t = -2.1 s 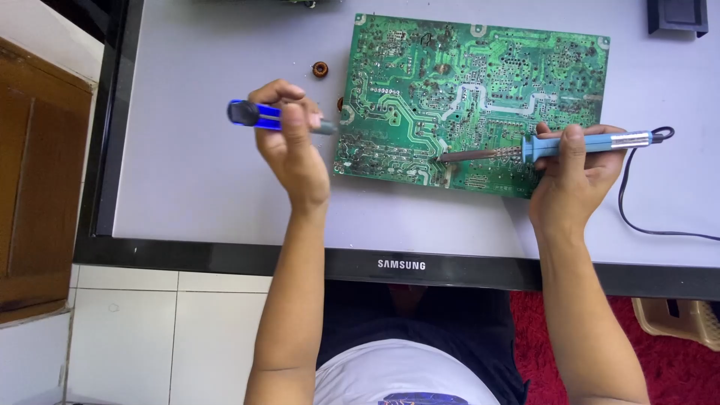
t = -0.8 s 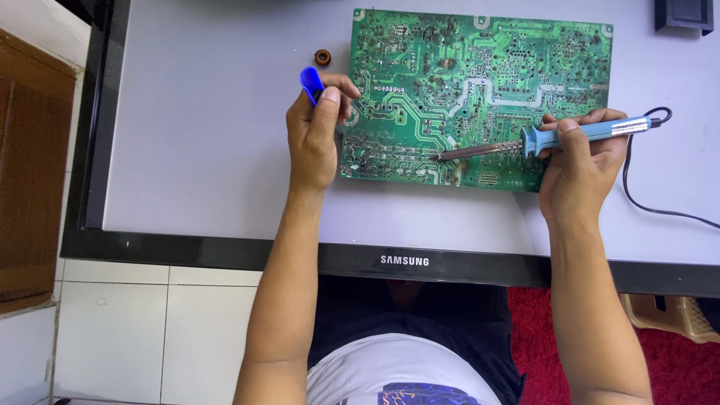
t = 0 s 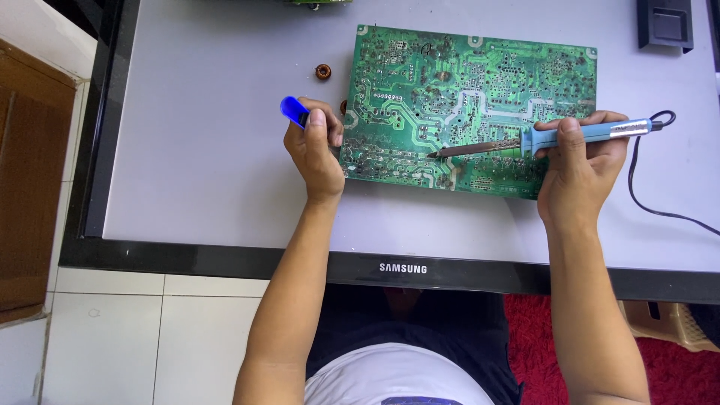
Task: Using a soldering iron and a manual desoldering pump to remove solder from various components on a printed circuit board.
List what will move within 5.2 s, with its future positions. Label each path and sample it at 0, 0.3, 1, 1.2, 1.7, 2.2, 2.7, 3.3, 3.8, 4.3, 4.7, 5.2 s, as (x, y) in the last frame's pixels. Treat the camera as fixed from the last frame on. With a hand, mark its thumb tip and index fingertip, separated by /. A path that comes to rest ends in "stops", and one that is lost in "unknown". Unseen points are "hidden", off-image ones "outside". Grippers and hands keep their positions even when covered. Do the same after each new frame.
light blue soldering iron: (547, 138) (543, 130) (477, 82) (489, 64) (471, 62) (457, 60) (449, 63) (484, 73) (521, 109) (529, 141) stops
blue desoldering pump: (302, 117) (304, 120) (308, 129) (306, 133) (303, 132) (303, 134) (306, 135) (307, 136) (307, 136) (308, 137) (297, 100) (361, 108)
left hand: (317, 113)/(332, 127) (321, 117)/(334, 128) (323, 126)/(337, 135) (321, 128)/(333, 137) (319, 128)/(331, 136) (317, 128)/(331, 137) (320, 130)/(333, 138) (321, 130)/(333, 138) (321, 131)/(334, 138) (323, 131)/(336, 138) (303, 90)/(326, 97) (368, 99)/(381, 105)
right hand: (567, 119)/(588, 124) (548, 116)/(580, 110) (460, 71)/(489, 58) (477, 42)/outside (464, 28)/outside (445, 26)/outside (435, 32)/(449, 9) (484, 45)/(508, 19) (529, 88)/(562, 80) (537, 132)/(577, 124) (541, 133)/(578, 129) (540, 135)/(578, 130)

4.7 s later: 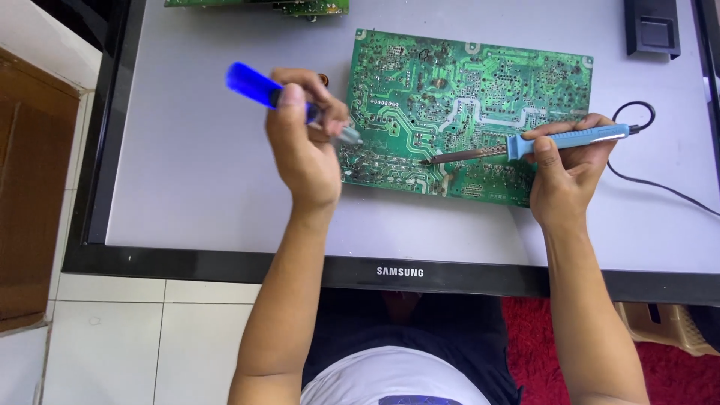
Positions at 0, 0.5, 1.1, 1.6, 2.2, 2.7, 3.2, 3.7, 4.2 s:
light blue soldering iron: (531, 145) (532, 145) (544, 148) (549, 148) (549, 141) (525, 170) (529, 157) (518, 160) (515, 163)
blue desoldering pump: (290, 102) (355, 111) (397, 120) (431, 131) (260, 106) (283, 134) (288, 117) (290, 108) (280, 116)
left hand: (296, 92)/(320, 99) (362, 102)/(376, 107) (410, 113)/(420, 120) (473, 151)/(455, 130) (277, 84)/(273, 82) (257, 130)/(305, 144) (300, 106)/(320, 104) (302, 99)/(324, 105) (291, 105)/(313, 115)
right hand: (541, 135)/(580, 131) (540, 136)/(580, 133) (559, 134)/(589, 135) (564, 133)/(594, 134) (570, 137)/(571, 131) (539, 192)/(536, 172) (559, 153)/(543, 146) (548, 159)/(536, 149) (539, 167)/(535, 156)

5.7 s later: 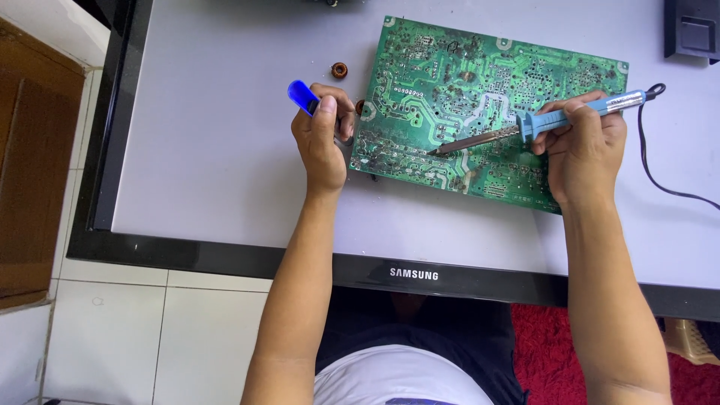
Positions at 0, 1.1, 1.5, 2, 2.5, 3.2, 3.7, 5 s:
light blue soldering iron: (546, 121) (539, 123) (548, 126) (536, 130) (536, 142) (536, 145) (535, 141) (531, 117)
right hand: (570, 106)/(571, 114) (564, 109)/(562, 114) (575, 109)/(574, 116) (560, 119)/(559, 121) (569, 142)/(564, 135) (568, 148)/(561, 139) (559, 133)/(565, 133) (555, 87)/(564, 103)

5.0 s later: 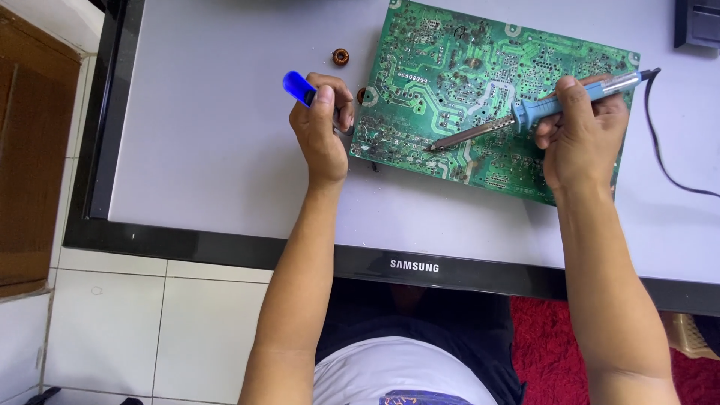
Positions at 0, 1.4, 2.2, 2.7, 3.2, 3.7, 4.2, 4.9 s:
light blue soldering iron: (540, 109) (456, 59) (524, 73) (522, 99) (513, 100) (504, 130) (530, 155) (527, 176)
blue desoldering pump: (311, 98) (345, 127) (346, 124) (351, 130) (354, 131) (361, 134) (354, 131) (346, 132)
left hand: (328, 90)/(346, 103) (357, 117)/(370, 125) (358, 117)/(371, 123) (362, 122)/(371, 126) (366, 120)/(374, 125) (372, 123)/(378, 130) (364, 121)/(373, 128) (358, 121)/(371, 126)
right hand: (566, 78)/(574, 95) (450, 12)/(455, 30) (549, 22)/(547, 37) (536, 77)/(548, 63) (527, 84)/(531, 62) (515, 122)/(523, 104) (550, 146)/(545, 147) (550, 181)/(539, 171)

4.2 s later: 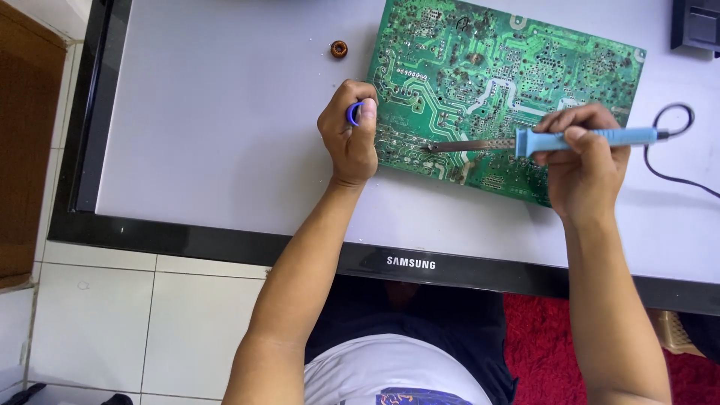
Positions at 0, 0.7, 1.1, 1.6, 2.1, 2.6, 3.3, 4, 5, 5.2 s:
light blue soldering iron: (544, 141) (539, 162) (533, 157) (535, 157) (531, 144) (532, 122) (487, 113) (497, 143) (544, 120) (541, 87)
blue desoldering pump: (356, 114) (347, 114) (352, 119) (354, 119) (356, 120) (347, 119) (279, 118) (332, 108) (357, 177) (358, 173)
left hand: (367, 102)/(376, 110) (360, 102)/(374, 107) (364, 105)/(375, 112) (366, 104)/(375, 112) (369, 106)/(376, 114) (360, 106)/(374, 111) (281, 103)/(311, 109) (340, 94)/(356, 94) (341, 158)/(368, 181) (372, 167)/(388, 181)
right hand: (568, 132)/(563, 132) (564, 169)/(553, 158) (552, 156)/(549, 152) (554, 156)/(550, 152) (548, 127)/(554, 144) (535, 94)/(546, 119) (470, 110)/(489, 120) (475, 144)/(495, 153) (537, 110)/(560, 109) (533, 85)/(582, 61)

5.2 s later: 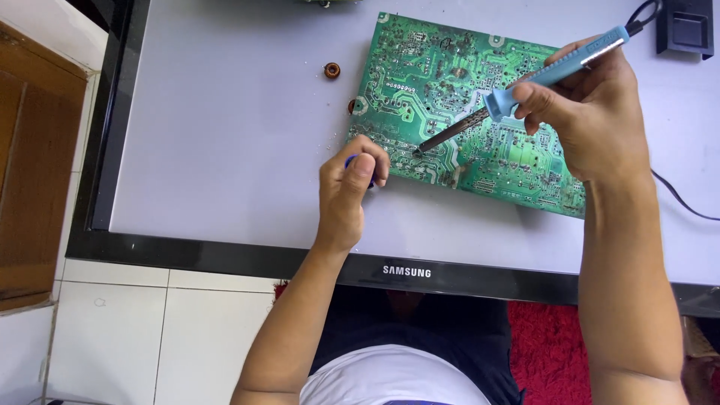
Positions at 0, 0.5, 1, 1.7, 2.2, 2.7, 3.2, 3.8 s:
light blue soldering iron: (520, 92) (519, 92) (519, 94) (514, 92) (479, 101) (456, 130) (479, 112) (499, 105)
blue desoldering pump: (356, 168) (366, 162) (357, 158) (345, 160) (347, 159) (344, 168) (327, 137) (371, 120)
left hand: (368, 158)/(384, 178) (383, 164)/(400, 173) (378, 158)/(388, 172) (366, 155)/(379, 173) (367, 156)/(377, 175) (364, 165)/(373, 187) (341, 123)/(353, 150) (379, 103)/(390, 120)
right hand: (511, 89)/(553, 68) (524, 75)/(562, 56) (516, 77)/(562, 62) (510, 76)/(563, 55) (463, 107)/(505, 76) (433, 140)/(455, 125) (458, 117)/(490, 96) (489, 100)/(532, 79)

